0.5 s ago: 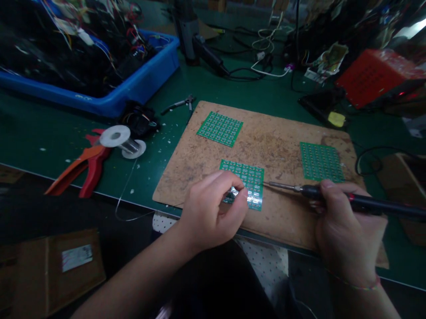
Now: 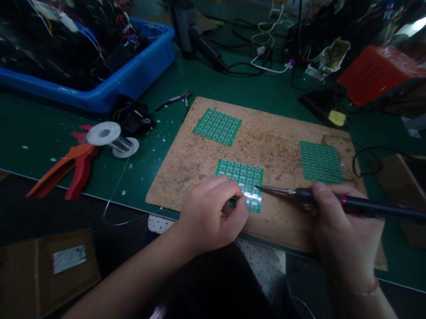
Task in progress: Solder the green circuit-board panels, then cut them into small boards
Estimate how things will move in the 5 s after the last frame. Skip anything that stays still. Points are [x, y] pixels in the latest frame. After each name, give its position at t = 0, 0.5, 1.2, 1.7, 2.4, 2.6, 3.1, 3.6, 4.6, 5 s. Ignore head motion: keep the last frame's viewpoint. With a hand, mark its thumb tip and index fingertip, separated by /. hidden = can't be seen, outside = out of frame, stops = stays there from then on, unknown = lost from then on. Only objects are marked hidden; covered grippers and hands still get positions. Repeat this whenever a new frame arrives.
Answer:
thin silver solder wire: [128, 222] [128, 221] [129, 221] [131, 221] [133, 220] [133, 220] [134, 221] [135, 220] [136, 223] [139, 220]
left hand: [240, 199]/[238, 207] [241, 200]/[239, 206] [241, 196]/[240, 204] [244, 197]/[243, 205] [246, 196]/[243, 204] [246, 196]/[243, 203] [248, 196]/[246, 202] [250, 195]/[246, 200] [250, 194]/[249, 187] [249, 199]/[247, 204]
right hand: [315, 185]/[314, 192] [313, 185]/[313, 192] [314, 185]/[313, 193] [316, 185]/[316, 194] [316, 185]/[315, 193] [316, 185]/[315, 193] [320, 186]/[320, 195] stops

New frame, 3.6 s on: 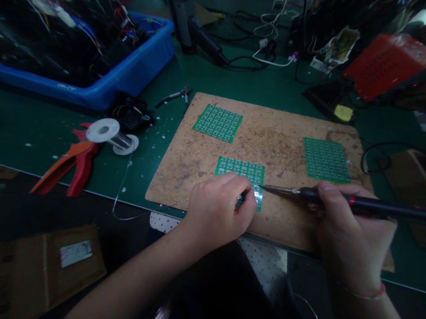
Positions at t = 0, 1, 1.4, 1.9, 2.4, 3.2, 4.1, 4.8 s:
left hand: [250, 192]/[247, 198] [250, 191]/[249, 185] [250, 197]/[247, 202] [249, 198]/[248, 203] [251, 197]/[249, 203] [242, 198]/[240, 202] [244, 195]/[243, 198] [246, 195]/[243, 202]

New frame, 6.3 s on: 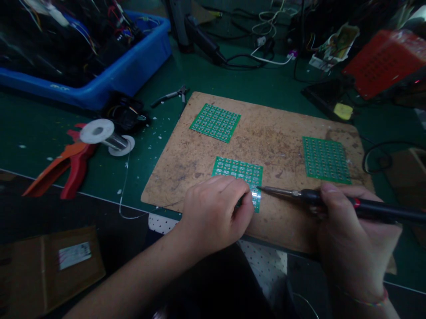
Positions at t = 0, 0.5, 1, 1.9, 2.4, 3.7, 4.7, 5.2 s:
black and red soldering iron: [349, 206] [347, 206] [347, 206] [352, 207] [351, 206] [356, 210] [338, 212] [335, 210]
left hand: [247, 197]/[245, 201] [248, 196]/[247, 199] [251, 196]/[248, 198] [243, 204]/[243, 208] [244, 204]/[244, 207] [224, 194]/[227, 191] [234, 203]/[231, 210] [233, 204]/[230, 211]
right hand: [324, 186]/[326, 196] [322, 185]/[322, 194] [321, 185]/[320, 195] [323, 185]/[325, 196] [324, 185]/[323, 196] [336, 187]/[335, 200] [307, 193]/[310, 201] [305, 192]/[308, 199]

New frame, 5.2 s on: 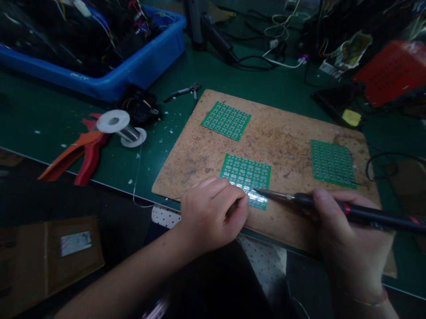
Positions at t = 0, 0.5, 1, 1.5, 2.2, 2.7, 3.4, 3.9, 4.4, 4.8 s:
black and red soldering iron: [343, 211] [343, 211] [344, 211] [342, 210] [352, 210] [350, 210] [347, 211] [346, 211] [345, 209] [349, 210]
thin silver solder wire: [146, 206] [147, 206] [149, 206] [150, 205] [143, 209] [144, 204] [153, 197] stops
left hand: [242, 200]/[239, 206] [243, 198]/[241, 205] [246, 196]/[244, 203] [246, 196]/[244, 202] [230, 200]/[232, 185] [221, 198]/[225, 195] [236, 200]/[237, 204] [237, 199]/[238, 202] stops
right hand: [314, 192]/[316, 200] [313, 192]/[316, 199] [317, 191]/[319, 200] [315, 191]/[317, 199] [327, 191]/[324, 198] unknown

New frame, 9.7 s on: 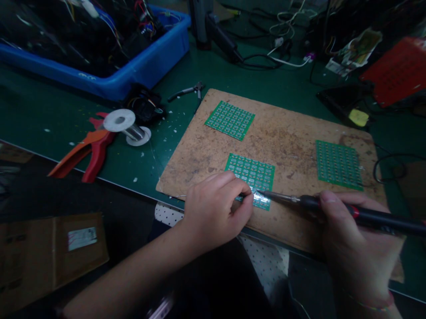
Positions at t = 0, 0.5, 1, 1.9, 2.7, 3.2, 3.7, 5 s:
black and red soldering iron: [349, 213] [348, 212] [362, 214] [353, 213] [351, 213] [353, 213] [352, 213] hidden
thin silver solder wire: [166, 193] [166, 193] [165, 194] [173, 190] [174, 190] [174, 190] [175, 189] hidden
left hand: [248, 196]/[246, 198] [248, 195]/[247, 198] [232, 197]/[232, 201] [241, 199]/[241, 205] [242, 198]/[242, 205] stops
right hand: [320, 194]/[323, 202] [321, 193]/[323, 202] [339, 193]/[339, 201] [323, 193]/[325, 201] stops

